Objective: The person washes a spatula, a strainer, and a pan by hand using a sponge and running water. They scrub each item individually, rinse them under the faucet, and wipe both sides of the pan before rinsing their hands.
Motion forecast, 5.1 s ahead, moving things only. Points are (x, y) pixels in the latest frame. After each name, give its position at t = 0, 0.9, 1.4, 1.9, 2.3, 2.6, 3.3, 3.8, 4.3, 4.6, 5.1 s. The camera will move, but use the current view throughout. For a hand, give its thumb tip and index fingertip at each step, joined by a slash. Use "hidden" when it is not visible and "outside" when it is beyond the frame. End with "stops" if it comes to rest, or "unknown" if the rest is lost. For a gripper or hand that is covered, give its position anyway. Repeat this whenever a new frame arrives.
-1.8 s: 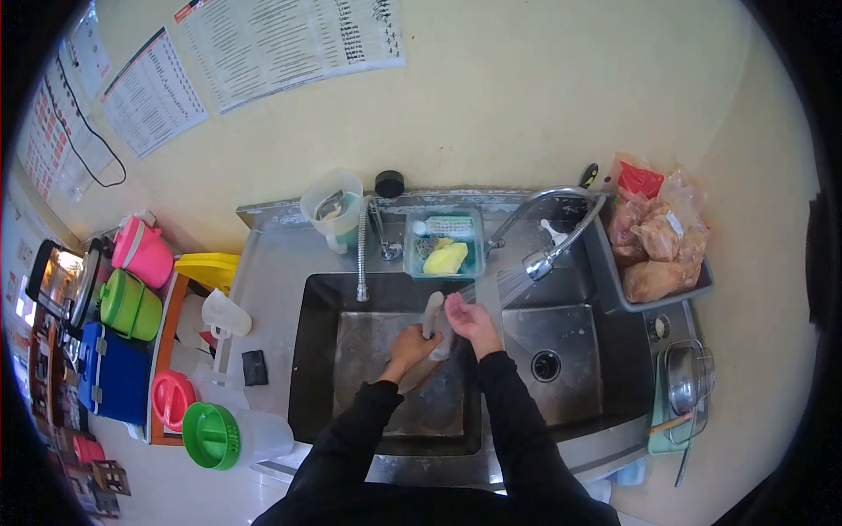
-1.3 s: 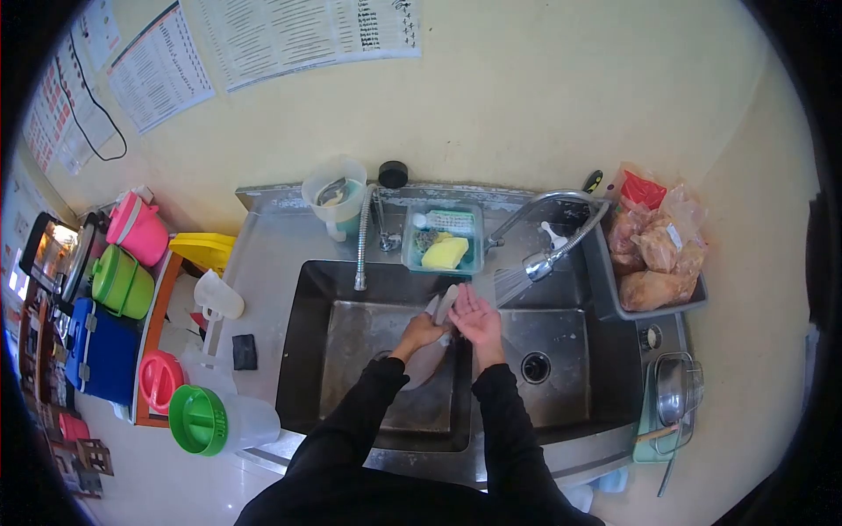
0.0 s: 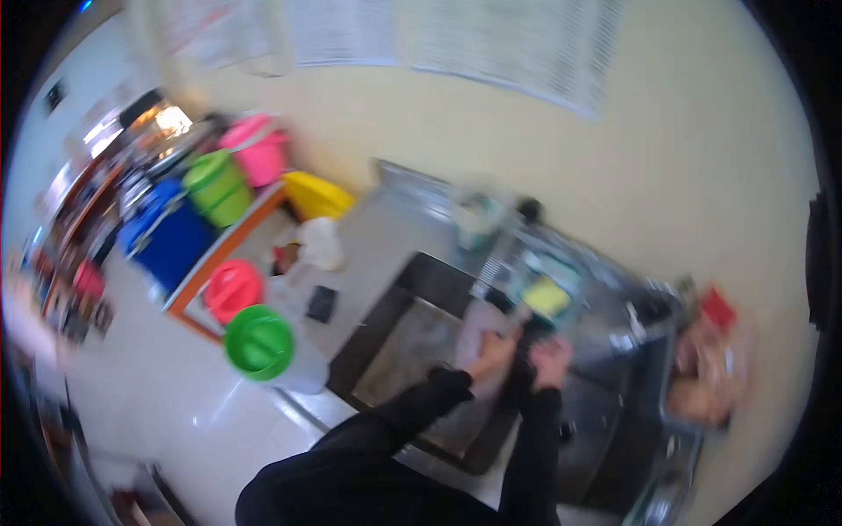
beige frying pan: (484, 345) (500, 363) (499, 359) (495, 351) (483, 356) (490, 358) (463, 397) (485, 379) (485, 394) (493, 400) (504, 405)
left hand: (520, 327)/(495, 335) (528, 353)/(520, 346) (527, 363)/(535, 354) (535, 353)/(548, 337) (525, 352)/(540, 336) (526, 354)/(537, 342) (535, 335)/(523, 333) (500, 304)/(490, 319) (557, 322)/(535, 336) (521, 324)/(503, 344) (480, 312)/(464, 341)
right hand: (552, 343)/(552, 341) (571, 342)/(564, 331) (563, 334)/(559, 326) (560, 335)/(552, 330) (641, 334)/(640, 322) (650, 337)/(650, 324) (544, 342)/(537, 326) (521, 364)/(531, 354) (485, 409)/(493, 406) (469, 417)/(476, 413) (571, 374)/(558, 360)

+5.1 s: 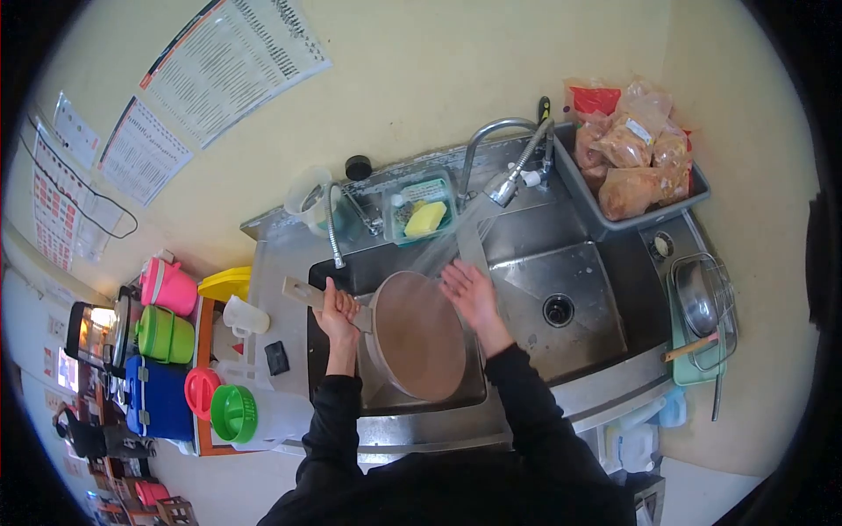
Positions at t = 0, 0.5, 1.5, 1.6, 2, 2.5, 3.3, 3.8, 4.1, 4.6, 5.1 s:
beige frying pan: (412, 334) (424, 318) (398, 305) (394, 306) (400, 308) (416, 318) (411, 338) (397, 309) (399, 321) (401, 325) (405, 343)
left hand: (325, 280)/(334, 309) (332, 300)/(349, 322) (298, 321)/(312, 335) (287, 325)/(306, 339) (287, 319)/(307, 332) (328, 315)/(339, 333) (322, 289)/(334, 315) (442, 353)/(428, 349) (449, 364)/(433, 362) (394, 338)/(388, 351) (395, 355)/(385, 368)
right hand: (474, 264)/(455, 261) (443, 283)/(431, 283) (414, 366)/(414, 346) (427, 342)/(430, 322) (398, 349)/(393, 354) (397, 303)/(374, 302) (463, 240)/(432, 238) (479, 267)/(463, 267) (435, 265)/(415, 262) (507, 172)/(513, 170) (521, 336)/(523, 328)

